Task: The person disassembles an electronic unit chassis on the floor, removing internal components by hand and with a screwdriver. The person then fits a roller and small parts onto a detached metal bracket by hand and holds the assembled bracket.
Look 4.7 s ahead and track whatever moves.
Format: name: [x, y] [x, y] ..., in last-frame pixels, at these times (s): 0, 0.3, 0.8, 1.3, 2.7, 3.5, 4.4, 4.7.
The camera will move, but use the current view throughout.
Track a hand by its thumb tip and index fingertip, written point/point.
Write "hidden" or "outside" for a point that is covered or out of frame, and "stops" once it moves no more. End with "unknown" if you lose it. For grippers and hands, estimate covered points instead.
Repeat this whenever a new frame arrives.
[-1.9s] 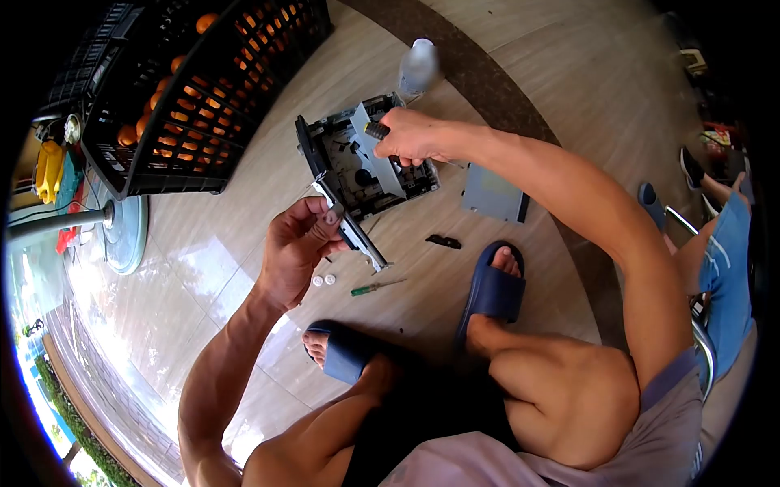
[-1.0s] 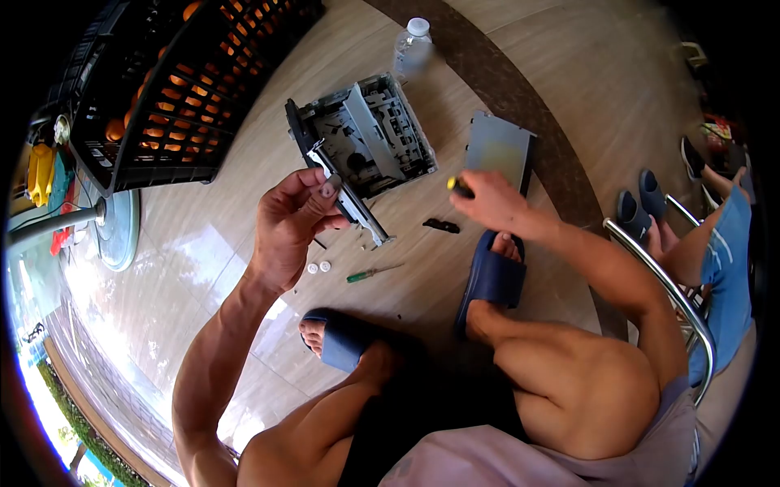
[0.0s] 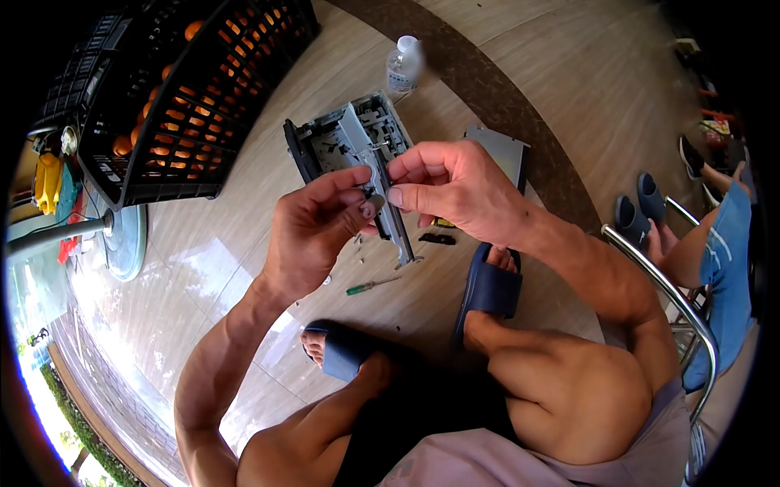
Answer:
right hand: [395, 188]/[389, 177] [393, 194]/[387, 181] [398, 194]/[387, 178] [386, 202]/[386, 179] [387, 221]/[374, 189] [395, 207]/[383, 184] [378, 211]/[378, 199] [383, 212]/[388, 207]

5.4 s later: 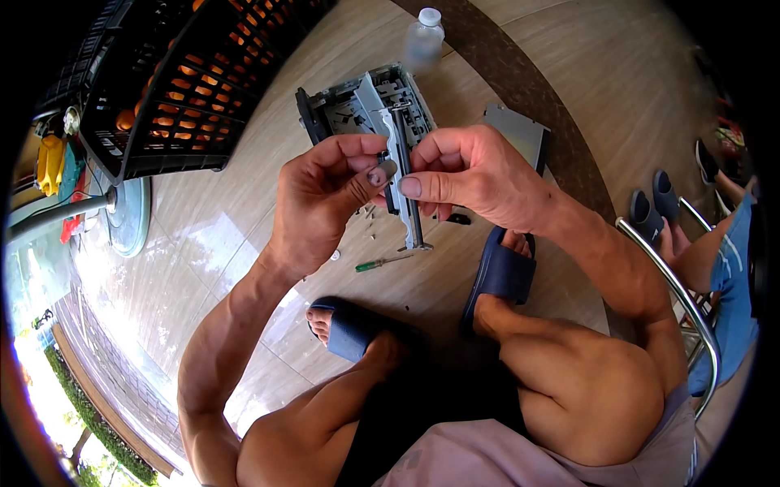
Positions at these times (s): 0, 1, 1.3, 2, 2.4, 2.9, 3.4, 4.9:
metal bracket with black roller: [403, 178] [406, 177] [407, 175] [405, 168] [395, 158] [389, 151] [389, 148] [412, 163]
left hand: [380, 168]/[382, 143] [386, 179]/[388, 147] [385, 181]/[389, 153] [386, 183]/[390, 154] [372, 173]/[375, 147] [371, 165]/[368, 133] [367, 155]/[363, 123] [401, 187]/[393, 120]
right hand: [407, 183]/[408, 182] [413, 184]/[403, 158] [415, 187]/[407, 156] [417, 188]/[409, 154] [435, 183]/[413, 134] [435, 179]/[412, 125] [440, 174]/[415, 125] [427, 161]/[398, 146]

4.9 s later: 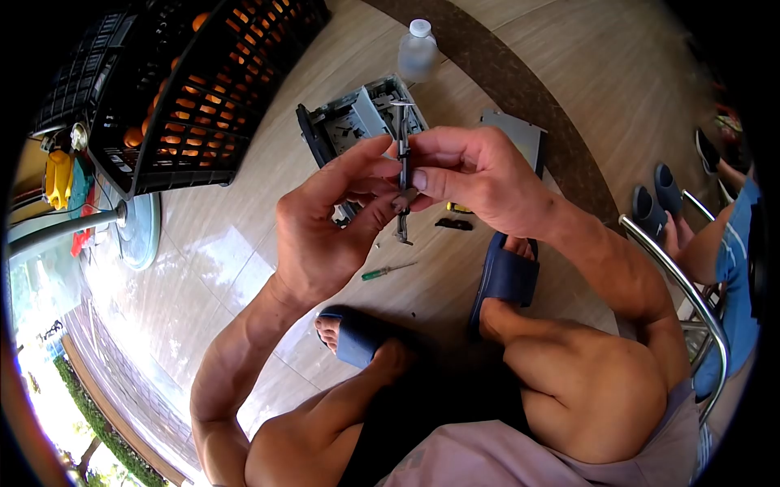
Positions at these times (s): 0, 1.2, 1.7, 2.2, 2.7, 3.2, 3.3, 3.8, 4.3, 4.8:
metal bracket with black roller: [402, 173] [408, 173] [407, 177] [409, 178] [403, 179] [406, 185] [406, 185] [409, 192] [414, 198] [412, 202]
left hand: [394, 196]/[382, 134] [391, 197]/[394, 156] [389, 192]/[387, 155] [384, 184]/[388, 151] [379, 178]/[386, 155] [376, 177]/[389, 162] [377, 179]/[392, 163] [381, 182]/[398, 168] [387, 190]/[404, 175] [385, 194]/[404, 179]
right hand: [415, 171]/[389, 158] [415, 178]/[397, 163] [411, 178]/[399, 163] [412, 181]/[404, 165] [418, 168]/[402, 164] [412, 184]/[404, 171] [410, 185]/[406, 173] [410, 190]/[410, 178] [415, 197]/[406, 177] [416, 197]/[406, 178]

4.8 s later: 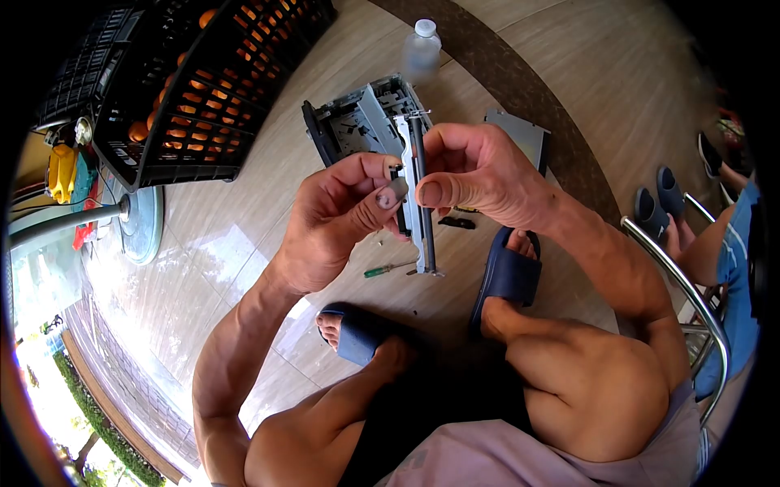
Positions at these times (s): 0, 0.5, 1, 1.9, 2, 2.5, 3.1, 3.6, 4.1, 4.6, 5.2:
metal bracket with black roller: [418, 195] [414, 194] [407, 185] [409, 187] [411, 188] [421, 188] outside hidden hidden hidden hidden
right hand: [422, 188]/[412, 172] [425, 183]/[416, 173] [434, 156]/[422, 161] [416, 201]/[404, 180] [416, 205]/[401, 179] [408, 216]/[394, 182] outside unknown

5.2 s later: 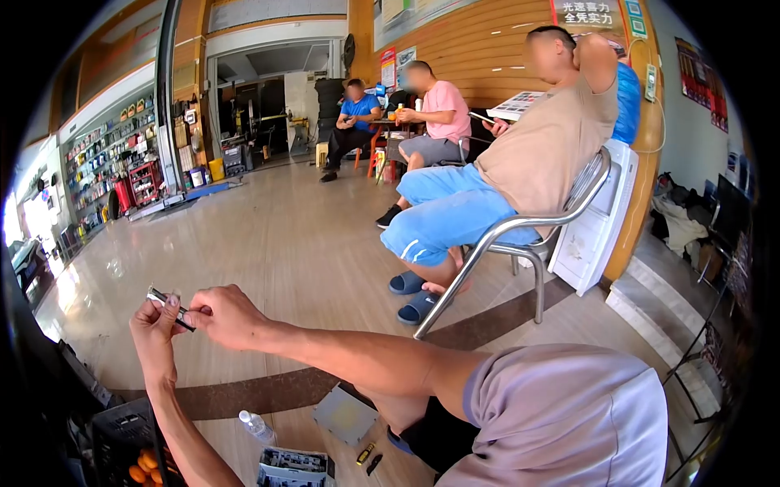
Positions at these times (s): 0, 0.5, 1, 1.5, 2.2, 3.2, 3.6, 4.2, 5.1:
metal bracket with black roller: [171, 309] [150, 315] [144, 310] [150, 306] [160, 293] [162, 294] stops
left hand: [172, 292]/[178, 300] [137, 299]/[142, 308] [138, 301]/[136, 294] [140, 298]/[134, 290] [156, 285]/[141, 264] [155, 289]/[144, 265] stops
right hand: [190, 315]/[196, 313] [178, 325]/[185, 332] [173, 315]/[176, 321] [174, 324]/[177, 320] [177, 313]/[179, 306] stops

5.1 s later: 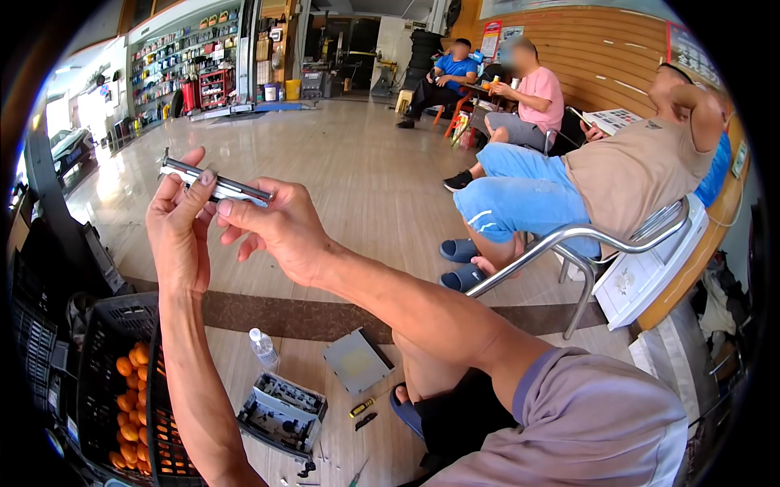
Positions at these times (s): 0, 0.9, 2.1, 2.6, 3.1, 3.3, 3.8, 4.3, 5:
metal bracket with black roller: [216, 181] [212, 184] [188, 244] [196, 244] [206, 233] [208, 231] [209, 232] [227, 222] [210, 227]
left hand: [209, 171]/[203, 150] [200, 178]/[197, 151] [190, 236]/[189, 220] [196, 233]/[198, 219] [194, 227]/[196, 212] [194, 222]/[197, 213] [195, 224]/[199, 221] [217, 210]/[214, 213] [201, 215]/[201, 217]
right hand: [226, 201]/[225, 205] [222, 201]/[224, 206] [195, 250]/[193, 249] [201, 249]/[198, 247] [210, 238]/[209, 238] [211, 235]/[210, 236] [214, 236]/[207, 230] [229, 226]/[233, 220] [220, 232]/[212, 226]

